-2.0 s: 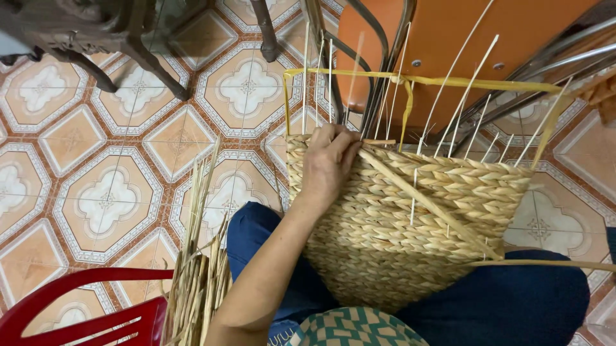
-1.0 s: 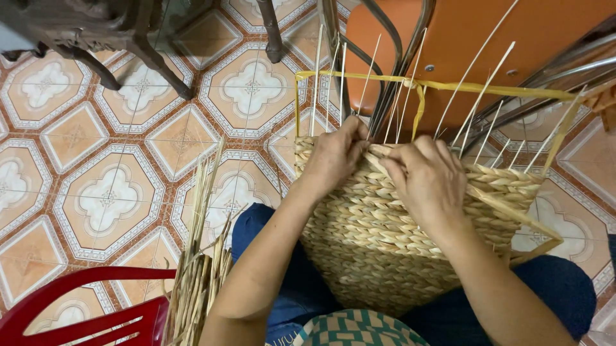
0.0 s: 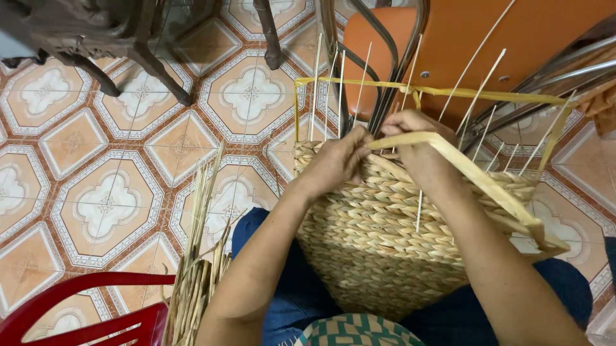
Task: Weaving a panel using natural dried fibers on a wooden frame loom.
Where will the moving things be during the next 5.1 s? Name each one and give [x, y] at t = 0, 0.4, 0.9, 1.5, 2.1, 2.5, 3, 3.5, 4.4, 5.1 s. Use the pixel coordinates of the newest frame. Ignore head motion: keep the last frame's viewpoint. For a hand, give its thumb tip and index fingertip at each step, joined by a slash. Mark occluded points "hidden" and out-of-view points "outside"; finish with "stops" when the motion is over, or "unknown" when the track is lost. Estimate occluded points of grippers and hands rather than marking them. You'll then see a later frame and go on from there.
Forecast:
dried fiber strand: [393, 167] [404, 177] [411, 176] [494, 201] [505, 113] [523, 135] [535, 184] [530, 210] hidden [426, 183]
dried fiber strand: [472, 171] [508, 157] [531, 166] [501, 142] [412, 160] [409, 167] [413, 178] [411, 173] [484, 107] [484, 148]
left hand: [371, 147]/[368, 149] [379, 150]/[373, 151] [369, 141]/[368, 140] [384, 140]/[387, 141] [393, 144]/[383, 145] [384, 144]/[386, 142] [398, 154]/[398, 151] [398, 144]/[399, 142] [403, 166]/[393, 164] [399, 143]/[396, 142]
right hand: [387, 127]/[387, 130] [407, 153]/[404, 136] [431, 163]/[441, 156] [396, 168]/[398, 158] [441, 163]/[444, 155] [409, 140]/[406, 137] [419, 171]/[428, 144] [416, 164]/[423, 163] [436, 153]/[457, 141] [418, 132]/[422, 111]

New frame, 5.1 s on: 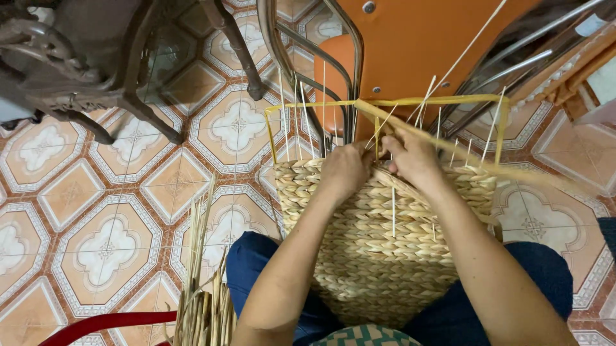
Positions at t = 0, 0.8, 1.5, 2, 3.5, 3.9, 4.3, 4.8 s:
dried fiber strand: [402, 186] [405, 188] [403, 187] [411, 194] [420, 181] [485, 109] [480, 108] [497, 144]
dried fiber strand: [448, 147] [396, 123] [393, 130] [480, 141] [506, 184] [409, 179] [427, 199] [482, 202]
left hand: [371, 152]/[369, 152] [370, 156]/[369, 158] [367, 152]/[365, 153] [370, 152]/[368, 152] [376, 174]/[383, 160] [379, 160]/[373, 152] [374, 157]/[373, 157] [385, 155]/[383, 154]
right hand: [386, 140]/[388, 120] [409, 137]/[402, 137] [408, 143]/[401, 145] [495, 160]/[486, 155] [432, 192]/[429, 187] [407, 163]/[403, 159] [418, 129]/[410, 130] [395, 172]/[390, 162]

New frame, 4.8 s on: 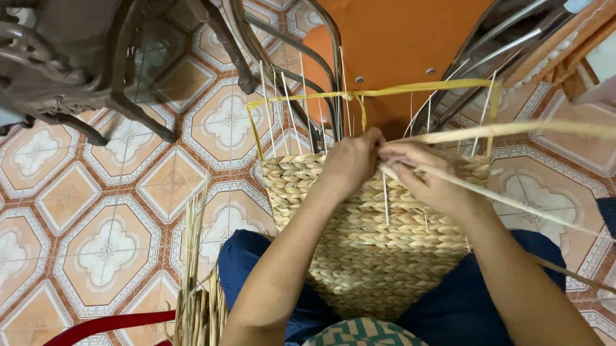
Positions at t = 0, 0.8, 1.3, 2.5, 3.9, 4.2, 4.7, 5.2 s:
dried fiber strand: [496, 130] [410, 161] [406, 169] [425, 180] [436, 157] [434, 158] [479, 156] [427, 164]
dried fiber strand: [481, 192] [404, 171] [484, 132] [440, 157] [441, 179] [443, 178] [427, 179] [501, 93]
left hand: [380, 148]/[378, 147] [391, 155]/[392, 154] [389, 151]/[385, 147] [383, 155]/[379, 146] [410, 156]/[418, 150] [404, 148]/[405, 142] [407, 146]/[400, 140] [413, 152]/[406, 150]
right hand: [391, 165]/[385, 156] [424, 180]/[422, 176] [406, 151]/[408, 150] [440, 176]/[454, 165] [456, 171]/[467, 153] [454, 166]/[476, 166] [443, 188]/[449, 181] [441, 155]/[443, 148]

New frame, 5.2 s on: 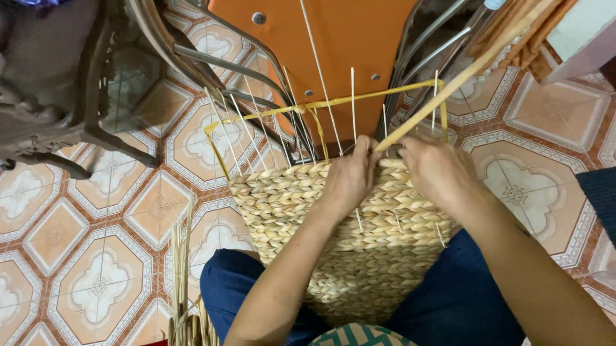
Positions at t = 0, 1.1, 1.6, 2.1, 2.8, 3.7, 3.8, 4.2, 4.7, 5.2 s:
dried fiber strand: [393, 163] [417, 170] [415, 148] [500, 94] [441, 149] [530, 223] [422, 170] [460, 192] [458, 185] [451, 149]
dried fiber strand: [452, 86] [417, 153] [542, 184] [526, 230] [461, 194] [496, 104] [475, 92] [448, 146] [440, 149] [579, 174]
left hand: [378, 153]/[372, 151] [376, 152]/[367, 143] [404, 158]/[396, 155] [397, 142]/[397, 143] [401, 141]/[398, 138] [406, 150]/[399, 152] [405, 146]/[402, 149] [420, 148]/[426, 146] [414, 150]/[406, 137] [433, 161]/[432, 149]
right hand: [404, 153]/[405, 145] [430, 157]/[447, 144] [424, 150]/[424, 136] [402, 155]/[403, 152] [455, 146]/[469, 143] [414, 151]/[416, 140] [421, 147]/[420, 140] [450, 157]/[465, 141] [451, 147]/[468, 141] [462, 156]/[458, 142]

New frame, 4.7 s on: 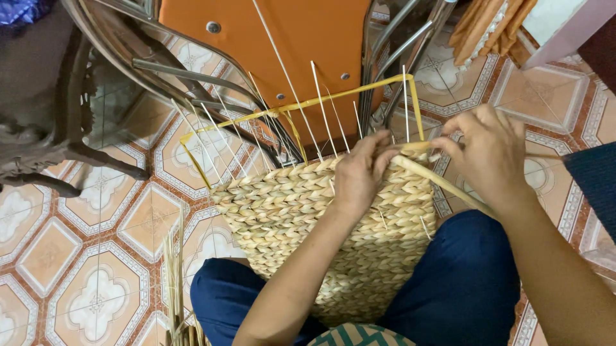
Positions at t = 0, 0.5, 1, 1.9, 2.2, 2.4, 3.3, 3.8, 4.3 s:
dried fiber strand: [441, 182] [432, 146] [511, 143] [479, 101] [436, 148] [543, 178] [535, 120] [518, 134] [425, 149]
dried fiber strand: [422, 146] [557, 164] [518, 188] [421, 165] [456, 188] [453, 178] [423, 84] [386, 76] [394, 73]
left hand: [395, 149]/[387, 136] [415, 158]/[414, 147] [405, 146]/[398, 147] [403, 140]/[401, 142] [417, 146]/[421, 138] [409, 133]/[411, 135] [420, 149]/[405, 149] [412, 137]/[400, 135] [408, 133]/[400, 132]
right hand: [432, 144]/[449, 136] [443, 152]/[439, 138] [418, 145]/[423, 144] [431, 138]/[422, 137] [437, 153]/[443, 133] [434, 145]/[444, 148] [418, 121]/[417, 113] [424, 125]/[414, 119] [414, 120]/[400, 116]

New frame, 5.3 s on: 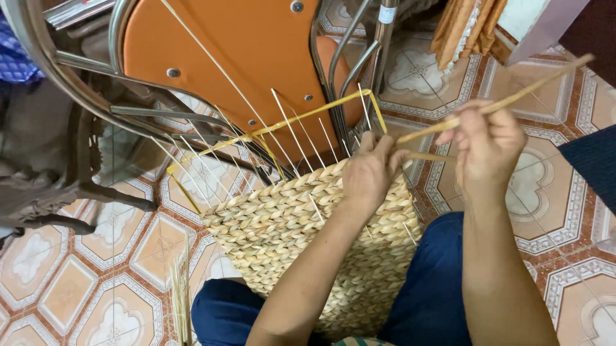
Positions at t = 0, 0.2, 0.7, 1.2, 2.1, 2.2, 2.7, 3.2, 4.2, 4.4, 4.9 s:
dried fiber strand: [431, 157] [415, 153] [480, 123] [424, 173] [334, 252] [385, 163] [362, 244] stops
dried fiber strand: [491, 108] [379, 136] [368, 139] [376, 156] [427, 127] [440, 132] [345, 118] [354, 146] [361, 157] stops
left hand: [405, 149]/[391, 139] [391, 142]/[390, 143] [390, 146]/[384, 140] [392, 134]/[372, 126] [377, 178]/[376, 165] [374, 195]/[375, 185] [365, 150]/[370, 139] [387, 160]/[385, 152] [342, 168]/[341, 166] stops
right hand: [473, 110]/[464, 112] [409, 138]/[402, 123] [401, 143]/[400, 136] [402, 143]/[395, 129] [406, 152]/[403, 130] [408, 148]/[404, 130] [389, 141]/[387, 130] [389, 139]/[384, 130] [367, 124]/[373, 122] [365, 119]/[371, 116] [366, 108]/[369, 109]

